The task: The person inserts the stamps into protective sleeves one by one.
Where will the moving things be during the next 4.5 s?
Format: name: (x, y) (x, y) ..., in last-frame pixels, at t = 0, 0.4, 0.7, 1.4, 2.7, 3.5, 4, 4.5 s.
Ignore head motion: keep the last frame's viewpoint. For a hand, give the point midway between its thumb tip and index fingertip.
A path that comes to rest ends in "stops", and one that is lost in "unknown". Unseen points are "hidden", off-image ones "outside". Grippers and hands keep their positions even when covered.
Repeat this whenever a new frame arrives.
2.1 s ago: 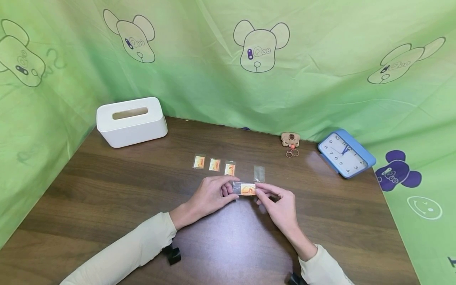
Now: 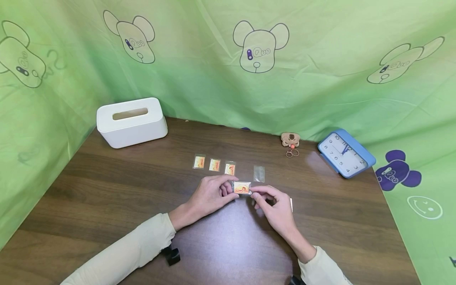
orange and yellow stamp: (242, 188) (242, 188) (243, 188) (245, 190) (245, 199) (243, 188) (244, 183) (246, 177)
clear plastic sleeve: (241, 188) (241, 188) (243, 188) (245, 190) (244, 199) (243, 188) (244, 183) (246, 177)
left hand: (241, 191) (241, 190) (242, 191) (245, 195) (247, 194) (243, 187) (244, 182) (245, 176)
right hand: (255, 194) (258, 193) (256, 194) (258, 191) (253, 195) (264, 194) (273, 195) (279, 195)

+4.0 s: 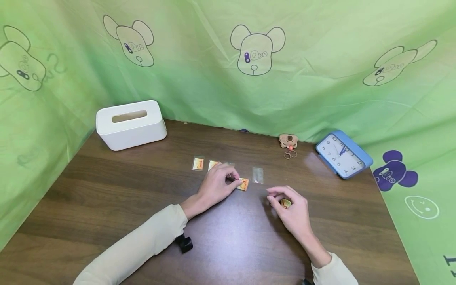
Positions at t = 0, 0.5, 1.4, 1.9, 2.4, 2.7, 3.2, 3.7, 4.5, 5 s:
orange and yellow stamp: (243, 184) (244, 178) (244, 175) stops
clear plastic sleeve: (243, 184) (244, 178) (244, 175) stops
orange and yellow stamp: (286, 203) (286, 203) (286, 203) (286, 205) (286, 205) (286, 205) (282, 205) (275, 208) stops
left hand: (243, 183) (244, 177) (243, 173) (243, 170) (244, 170) (246, 170) (252, 172) (260, 171) (263, 176) (264, 177)
right hand: (272, 196) (277, 195) (286, 201) (290, 205) (291, 205) (291, 204) (285, 202) (284, 207) stops

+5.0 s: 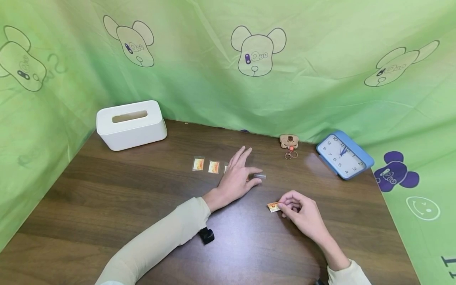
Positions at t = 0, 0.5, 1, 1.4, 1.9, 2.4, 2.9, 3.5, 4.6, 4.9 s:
orange and yellow stamp: (274, 207) (274, 204) (272, 204) (270, 205) (265, 205) (260, 205) (257, 199) (251, 195) stops
clear plastic sleeve: (260, 177) (250, 170) (245, 172) (238, 175) (234, 185) (233, 189) (234, 192) stops
left hand: (265, 177) (256, 170) (251, 174) (245, 179) (236, 188) (234, 196) stops
right hand: (283, 206) (283, 205) (281, 205) (279, 205) (275, 206) (268, 206) (266, 202) (260, 200) stops

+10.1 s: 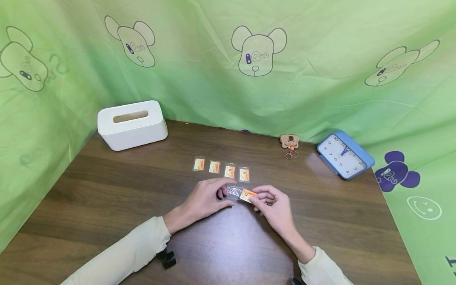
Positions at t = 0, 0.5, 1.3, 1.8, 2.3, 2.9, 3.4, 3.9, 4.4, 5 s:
orange and yellow stamp: (249, 196) (247, 196) (246, 193) (245, 193) (246, 193) (243, 194) (241, 194) (239, 193) (239, 192) (244, 196)

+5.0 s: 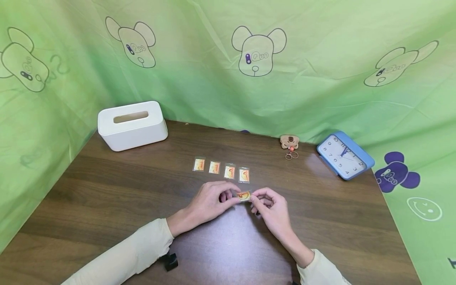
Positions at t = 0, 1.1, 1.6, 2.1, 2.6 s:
orange and yellow stamp: (244, 196) (247, 201) (255, 193) (260, 183) (261, 179)
clear plastic sleeve: (243, 196) (247, 201) (255, 193) (260, 183) (261, 179)
left hand: (244, 199) (242, 205) (235, 205) stops
right hand: (255, 199) (256, 195) (264, 186) (268, 178) (267, 175)

